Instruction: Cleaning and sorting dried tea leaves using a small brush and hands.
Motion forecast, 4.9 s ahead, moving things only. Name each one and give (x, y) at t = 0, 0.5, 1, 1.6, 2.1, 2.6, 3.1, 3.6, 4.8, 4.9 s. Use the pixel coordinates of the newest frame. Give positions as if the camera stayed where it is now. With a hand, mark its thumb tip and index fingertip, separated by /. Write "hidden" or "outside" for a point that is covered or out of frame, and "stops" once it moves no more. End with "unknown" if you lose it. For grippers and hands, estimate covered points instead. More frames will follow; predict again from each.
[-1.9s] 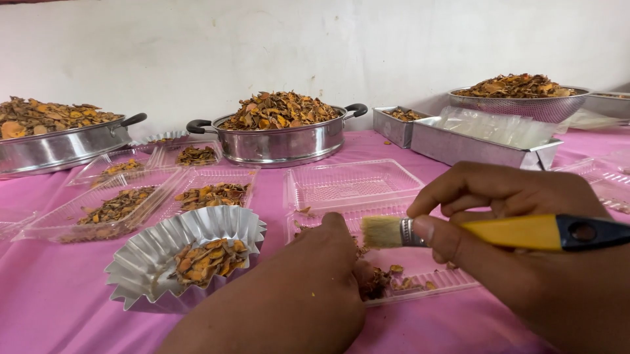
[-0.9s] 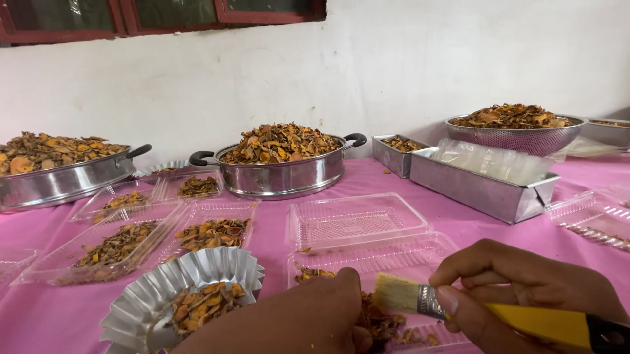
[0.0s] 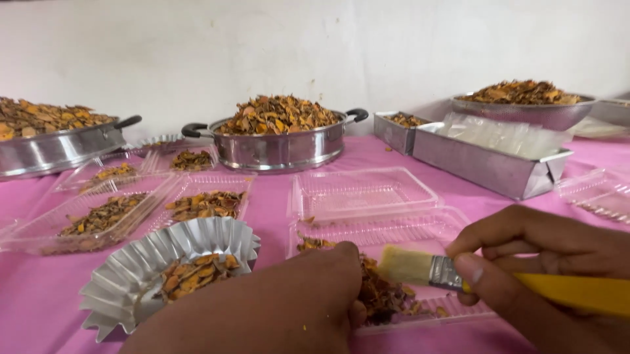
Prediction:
small brush with yellow and black handle: (522, 285) (537, 294) (542, 294) (538, 260) (588, 224) (549, 263) (569, 232) (578, 245) (547, 252) (550, 256)
small bunch of dried tea leaves: hidden hidden (362, 229) (351, 225) (358, 223) (359, 213) (365, 213) (348, 208) hidden hidden
left hand: (362, 343)/(343, 307) (346, 316)/(359, 312) (361, 239)/(351, 262) (353, 240)/(345, 263) (360, 220)/(347, 242) (358, 212)/(358, 225) (362, 209)/(354, 232) (350, 208)/(341, 221) (328, 247)/(327, 261) (386, 304)/(368, 306)
right hand: (452, 264)/(438, 265) (456, 265)/(452, 272) (457, 267)/(453, 270) (455, 251)/(426, 239) (534, 197)/(492, 167) (487, 246)/(448, 243) (515, 199)/(461, 198) (524, 220)/(479, 211) (489, 226)/(469, 229) (484, 234)/(468, 236)

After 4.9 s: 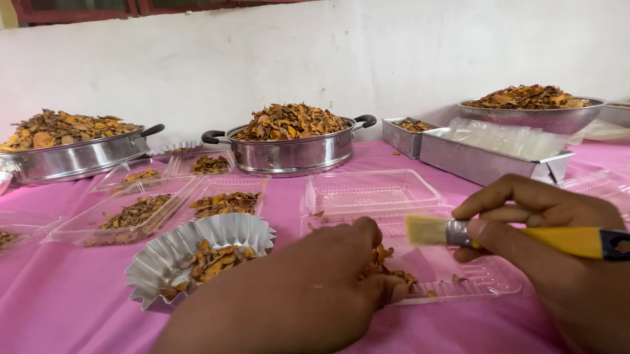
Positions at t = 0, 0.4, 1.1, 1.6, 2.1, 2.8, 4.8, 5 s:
small brush with yellow and black handle: (527, 239) (516, 248) (495, 272) (496, 279) (503, 265) (502, 248) hidden hidden
small bunch of dried tea leaves: hidden hidden hidden hidden hidden (376, 243) (357, 200) (355, 203)
left hand: (382, 279)/(368, 285) (373, 282)/(374, 270) (357, 272)/(355, 272) (356, 271)/(361, 280) (354, 283)/(357, 291) (347, 255)/(351, 269) (346, 190)/(345, 211) (346, 193)/(342, 212)
right hand: (470, 221)/(457, 224) (458, 231)/(444, 238) (435, 260)/(418, 255) (436, 271)/(411, 257) (441, 257)/(440, 263) (453, 234)/(461, 240) unknown

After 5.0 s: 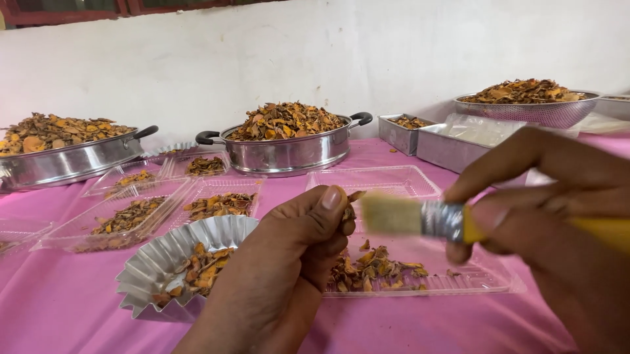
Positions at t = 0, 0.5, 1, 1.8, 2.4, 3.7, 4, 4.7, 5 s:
small brush with yellow and black handle: hidden hidden (487, 197) (511, 193) (519, 224) (500, 234) (499, 240) stops
left hand: (340, 194)/(336, 214) (342, 196)/(343, 207) (327, 191)/(330, 203) (333, 192)/(332, 210) (163, 262)/(182, 228) (383, 278)/(349, 270) (397, 281)/(368, 275) (359, 271)/(355, 274) (342, 252)/(346, 258)

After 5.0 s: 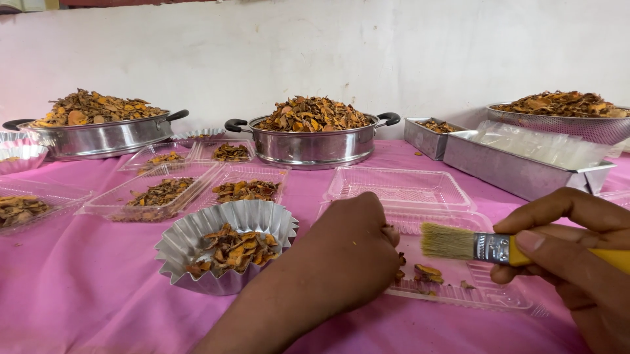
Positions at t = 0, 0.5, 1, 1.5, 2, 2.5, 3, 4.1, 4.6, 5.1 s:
small brush with yellow and black handle: (534, 252) (534, 256) (522, 272) (523, 274) (519, 277) (505, 277) (513, 282) (533, 272) (539, 254) (552, 243)
small bunch of dried tea leaves: hidden hidden hidden hidden hidden hidden hidden hidden (408, 241) (390, 195)
left hand: (376, 245)/(379, 251) (375, 238)/(375, 247) (380, 267)/(362, 268) (381, 266)/(377, 274) (372, 260)/(358, 271) (388, 260)/(370, 270) (388, 290)/(392, 284) (412, 263)/(390, 267) (395, 233)/(366, 257) (390, 192)/(374, 215)
right hand: (524, 232)/(503, 232) (522, 237)/(500, 233) (467, 253)/(452, 251) (465, 256)/(448, 257) (472, 256)/(449, 253) (464, 258)/(445, 260) (474, 261)/(455, 253) (484, 243)/(458, 255) (506, 220)/(478, 228) (524, 199)/(490, 194)

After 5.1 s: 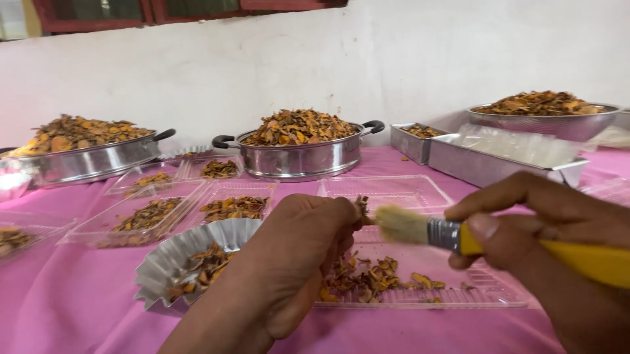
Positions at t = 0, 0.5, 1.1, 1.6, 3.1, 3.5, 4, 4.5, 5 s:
small brush with yellow and black handle: (512, 248) (520, 210) (517, 224) (501, 241) (529, 203) (518, 201) (504, 229) (503, 224) (534, 232)
left hand: (362, 207)/(346, 231) (353, 202)/(351, 202) (355, 209)/(353, 209) (360, 216)/(353, 227) (356, 213)/(354, 218) (354, 213)/(338, 222) (359, 217)/(353, 224) (345, 196)/(331, 197) (187, 231)/(196, 243)
right hand: (483, 207)/(454, 204) (500, 190)/(467, 191) (506, 214)/(468, 206) (484, 211)/(455, 214) (515, 185)/(484, 185) (509, 192)/(476, 186) (487, 204)/(460, 209) (499, 196)/(467, 198) (537, 212)/(513, 213)

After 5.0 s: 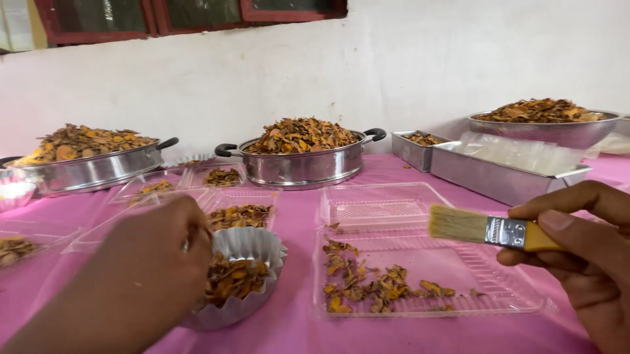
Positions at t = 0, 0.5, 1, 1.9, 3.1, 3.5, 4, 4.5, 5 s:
small brush with yellow and black handle: (546, 238) (538, 247) (464, 199) (394, 185) (512, 227) (505, 232) (504, 233) (505, 257) (496, 250)
left hand: (198, 234)/(206, 246) (291, 243)/(299, 230) (377, 289)/(351, 267) (367, 299)/(323, 265) (384, 325)/(373, 321) (393, 288)/(403, 273) (388, 280)/(391, 268) (398, 283)/(396, 285) (401, 270)/(376, 263)
right hand: (549, 218)/(524, 219) (535, 225)/(512, 226) (433, 196)/(419, 217) (372, 180)/(363, 222) (509, 215)/(481, 230) (494, 220)/(464, 236) (493, 224)/(461, 239) (481, 247)/(451, 256) (489, 229)/(456, 251)

